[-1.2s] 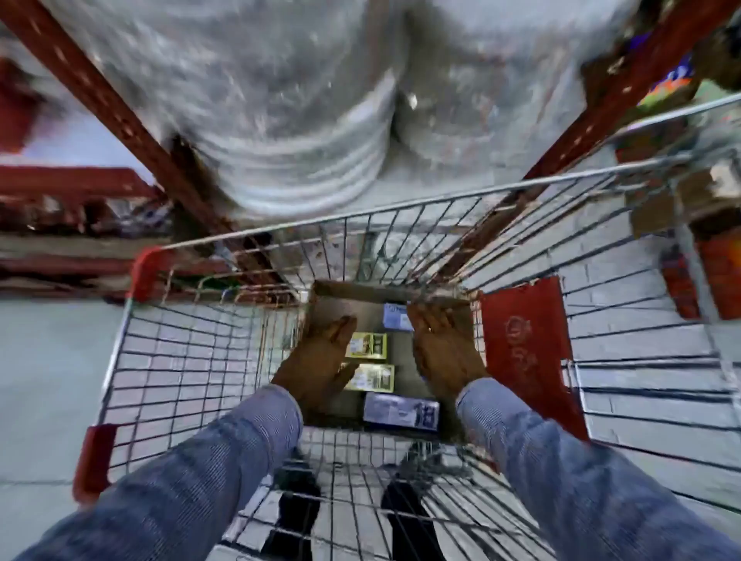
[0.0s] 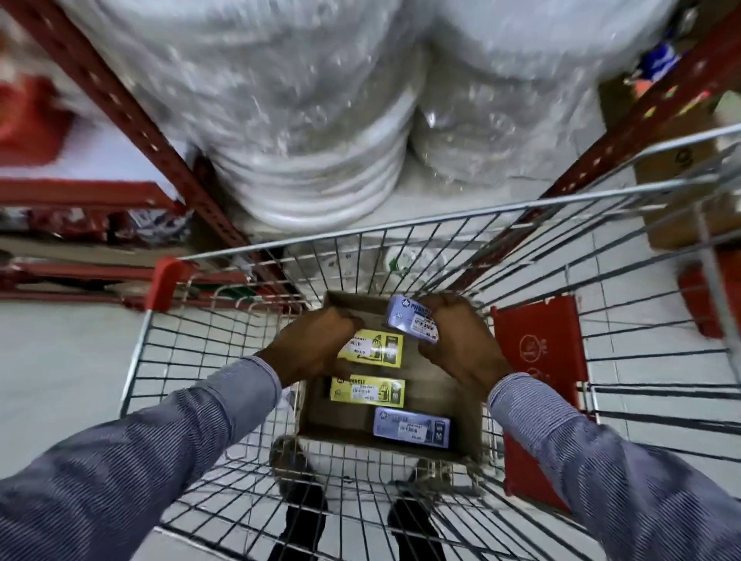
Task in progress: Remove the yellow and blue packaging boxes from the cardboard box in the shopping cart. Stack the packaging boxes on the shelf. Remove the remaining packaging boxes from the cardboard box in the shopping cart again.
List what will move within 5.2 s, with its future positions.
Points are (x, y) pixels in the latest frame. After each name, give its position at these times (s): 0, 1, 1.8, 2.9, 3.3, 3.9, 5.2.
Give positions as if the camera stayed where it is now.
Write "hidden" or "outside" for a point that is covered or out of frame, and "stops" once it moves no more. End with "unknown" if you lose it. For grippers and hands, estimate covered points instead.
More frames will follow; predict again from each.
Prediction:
yellow packaging box: (367, 390) (367, 390) (367, 390) (367, 390) (367, 390) (367, 390) (337, 283)
blue packaging box: (411, 428) (411, 428) (411, 428) (411, 428) (411, 428) (411, 428) (422, 335)

